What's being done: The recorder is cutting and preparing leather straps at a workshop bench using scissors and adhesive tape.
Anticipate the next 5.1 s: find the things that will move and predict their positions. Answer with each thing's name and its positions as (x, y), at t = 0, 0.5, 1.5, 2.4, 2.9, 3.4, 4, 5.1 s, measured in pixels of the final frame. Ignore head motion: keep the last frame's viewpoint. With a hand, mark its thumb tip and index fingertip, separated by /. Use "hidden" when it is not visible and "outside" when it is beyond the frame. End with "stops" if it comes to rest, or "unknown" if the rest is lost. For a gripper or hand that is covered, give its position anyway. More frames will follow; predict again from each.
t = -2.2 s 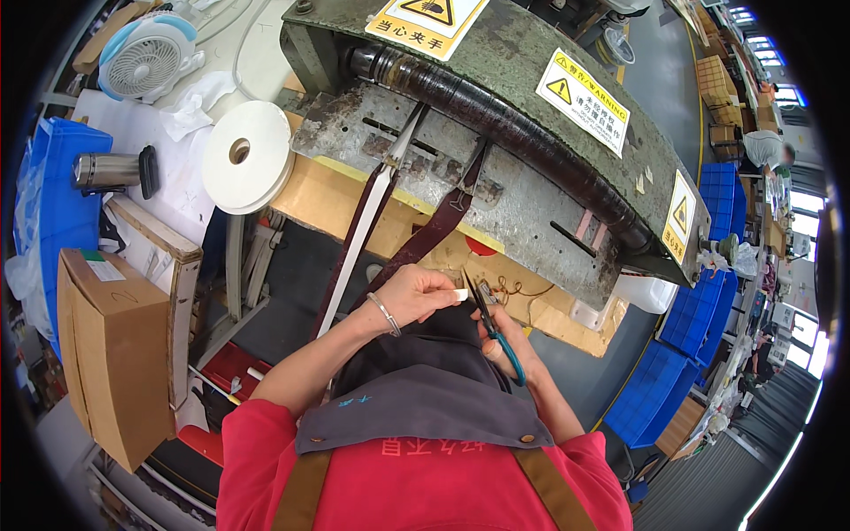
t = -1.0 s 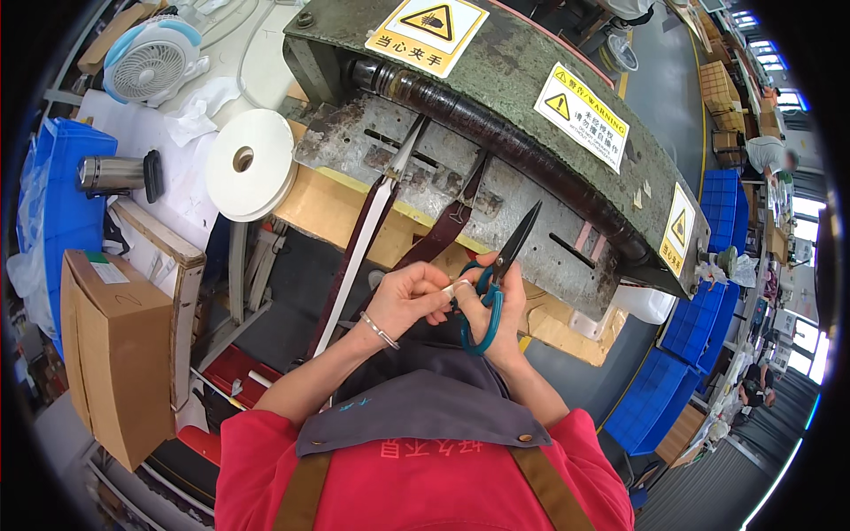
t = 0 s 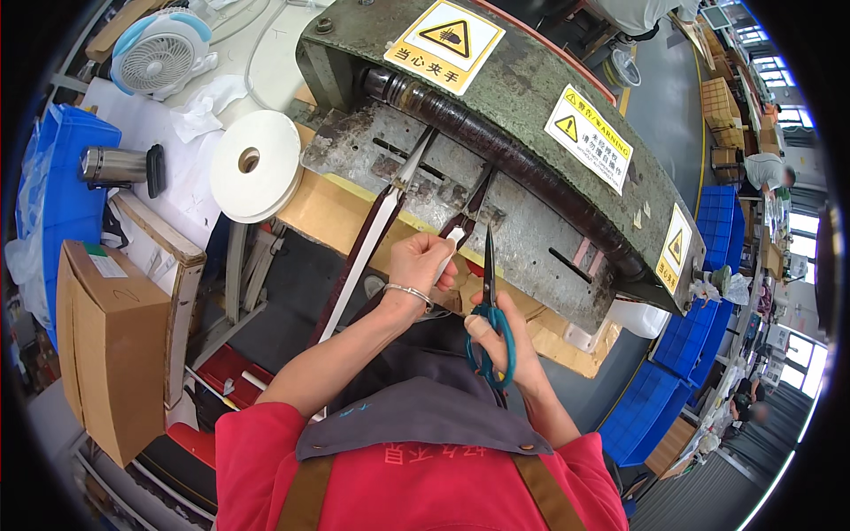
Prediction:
teal-handled scissors: (489, 316) (490, 313) (478, 315) (471, 310) (470, 305) (498, 287) (507, 267) (496, 240)
left hand: (450, 240)/(448, 251) (451, 248)/(454, 252) (454, 234)/(446, 233) (456, 235)/(442, 218) (456, 232)/(442, 215) (451, 237)/(440, 217) (446, 235)/(439, 231) (432, 265)/(434, 276)
right hand: (472, 320)/(478, 303) (479, 339)/(476, 295) (466, 331)/(467, 298) (462, 322)/(458, 295) (459, 319)/(457, 291) (508, 281)/(476, 278) (514, 247)/(482, 265) (493, 221)/(483, 231)

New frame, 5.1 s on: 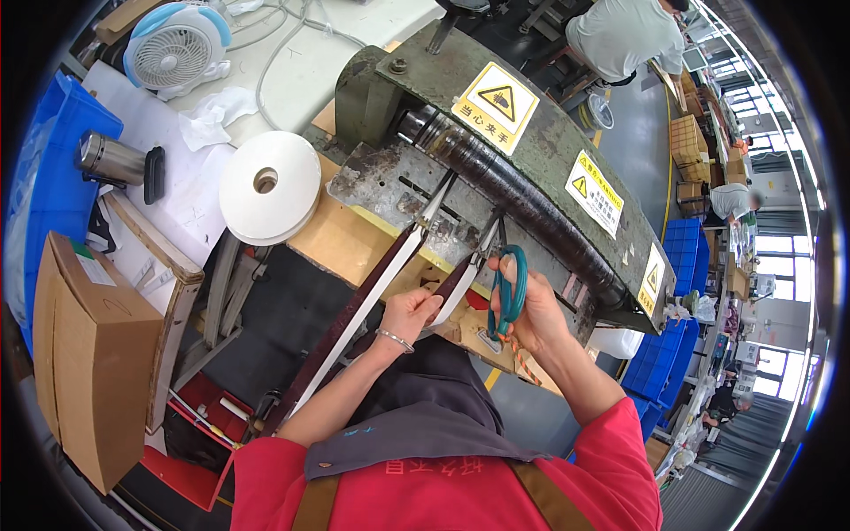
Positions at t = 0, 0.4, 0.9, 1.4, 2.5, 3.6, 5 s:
teal-handled scissors: (507, 276) (521, 272) (522, 272) (518, 267) (524, 258) (526, 254) (474, 268)
white adhesive tape strip: (458, 289) (457, 293) (459, 294) (463, 292) (472, 275) (474, 271) (459, 319)
white adhesive tape strip: (390, 272) (390, 272) (390, 272) (390, 272) (390, 272) (390, 272) (409, 246)
left hand: (437, 298)/(436, 309) (437, 299)/(437, 309) (431, 300)/(435, 306) (452, 307)/(452, 305) (469, 285)/(474, 292) (475, 277)/(479, 283) (403, 252)/(394, 253)
right hand: (508, 260)/(494, 268) (525, 255)/(500, 266) (528, 259)/(504, 269) (526, 246)/(501, 262) (530, 230)/(506, 250) (528, 233)/(509, 251) (482, 253)/(452, 257)

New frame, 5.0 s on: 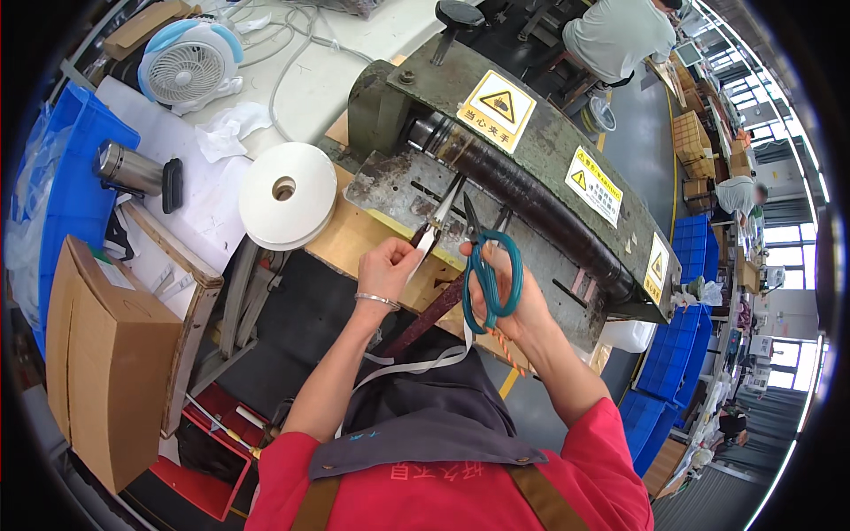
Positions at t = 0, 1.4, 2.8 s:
teal-handled scissors: (485, 263) (482, 211) (581, 348)
white adhesive tape strip: (422, 248) (434, 240) (378, 266)
left hand: (417, 254)/(408, 255) (433, 241)/(435, 249) (397, 308)/(378, 316)
right hand: (491, 248)/(464, 254) (480, 188)/(466, 208) (585, 361)/(592, 347)

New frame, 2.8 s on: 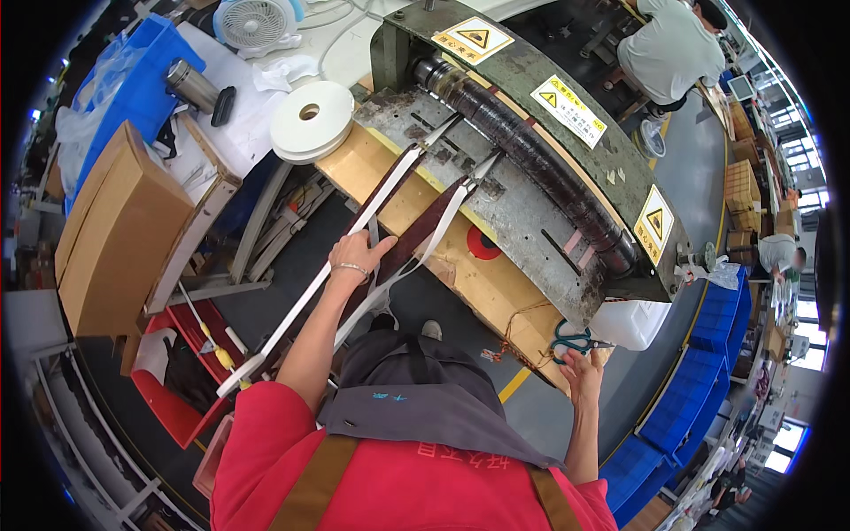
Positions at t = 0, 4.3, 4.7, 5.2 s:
white adhesive tape strip: (379, 196) (373, 214) stops
translucent white tape backing paper: (365, 305) (329, 436) (313, 434) (289, 404)
left hand: (387, 240)/(369, 247) (282, 424)/(288, 421) (276, 462)/(288, 459) (280, 405)/(283, 392)
right hand: (580, 356)/(592, 348) (308, 432)/(283, 420) (293, 429)/(274, 413) (287, 418)/(265, 376)

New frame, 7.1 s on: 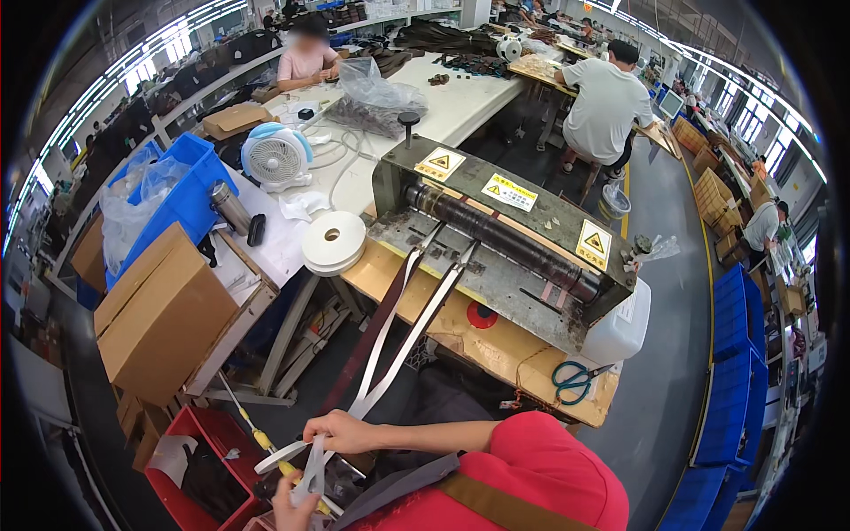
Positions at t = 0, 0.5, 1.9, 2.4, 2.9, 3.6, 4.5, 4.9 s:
translucent white tape backing paper: (311, 483) (296, 489) (309, 492) (349, 501) (356, 489) (344, 470) (287, 498) (305, 495)
left hand: (309, 499)/(301, 487) (280, 473)/(276, 466) (315, 484)/(296, 479) (331, 501)/(341, 496) (339, 463)/(353, 454) (310, 457)/(308, 449) (284, 490)/(285, 481) (316, 494)/(315, 490)
right hand: (320, 446)/(310, 440) (323, 462)/(310, 460) (333, 462)/(317, 461) (344, 424)/(318, 408) (342, 482)/(319, 478) (374, 475)/(366, 470) (344, 471)/(331, 467) (335, 458)/(310, 455)

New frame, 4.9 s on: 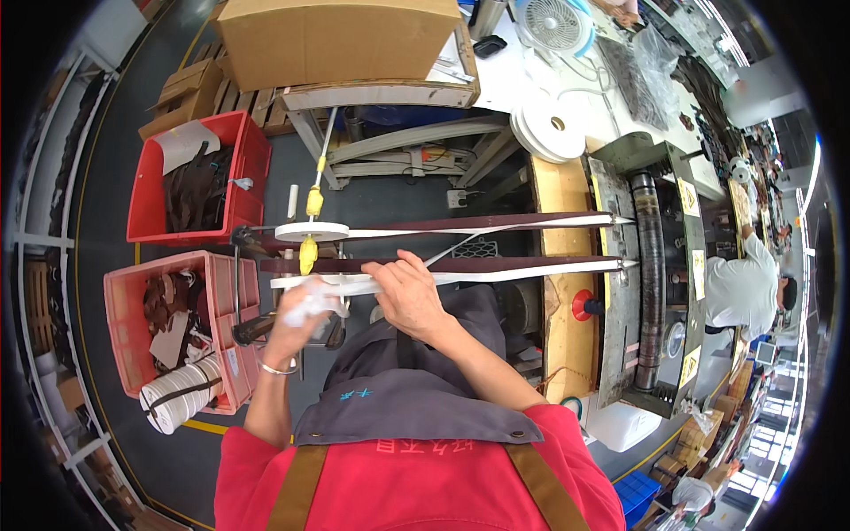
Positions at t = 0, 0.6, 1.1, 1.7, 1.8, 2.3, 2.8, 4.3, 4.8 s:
translucent white tape backing paper: (316, 303) (336, 297) (294, 282) (380, 273) (383, 283) (395, 284) (391, 271) (370, 250) (383, 260)
left hand: (331, 312)/(332, 306) (336, 309)/(330, 269) (314, 282)/(312, 263) (363, 281)/(360, 256) (369, 286)/(362, 260) (388, 289)/(380, 267) (380, 282)/(384, 264) (357, 267)/(360, 254) (256, 289)/(253, 281)
right hand: (383, 293)/(367, 270) (382, 282)/(374, 267) (386, 270)/(378, 257) (403, 273)/(387, 258) (404, 271)/(388, 256) (400, 267)/(391, 254) (400, 271)/(399, 252) (377, 256)/(363, 229) (370, 262)/(380, 266)

